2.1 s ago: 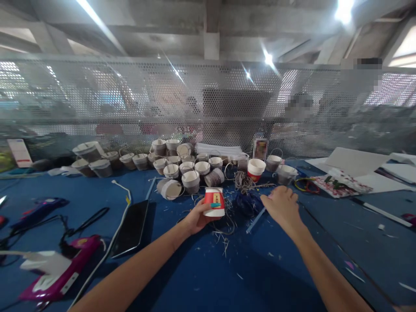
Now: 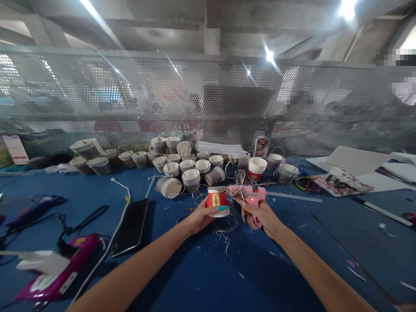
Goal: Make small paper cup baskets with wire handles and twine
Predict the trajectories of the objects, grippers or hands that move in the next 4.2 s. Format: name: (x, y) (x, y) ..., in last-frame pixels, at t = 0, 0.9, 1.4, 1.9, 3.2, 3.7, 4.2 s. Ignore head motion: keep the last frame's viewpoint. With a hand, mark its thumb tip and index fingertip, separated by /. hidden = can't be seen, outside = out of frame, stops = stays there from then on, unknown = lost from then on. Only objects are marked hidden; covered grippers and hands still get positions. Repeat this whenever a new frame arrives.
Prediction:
pink hot glue gun: (251, 198) (252, 197) (253, 196) (253, 195) (253, 195) (270, 194) (277, 206)
left hand: (219, 210)/(222, 198) (218, 209)/(220, 197) (217, 209)/(220, 197) (216, 209)/(219, 198) (215, 209)/(221, 199) (210, 205)/(222, 197) (220, 213)/(221, 194)
right hand: (241, 202)/(245, 211) (242, 200)/(246, 209) (241, 201)/(250, 211) (242, 203)/(249, 210) (244, 205)/(253, 211) (272, 203)/(276, 198) (243, 200)/(240, 199)

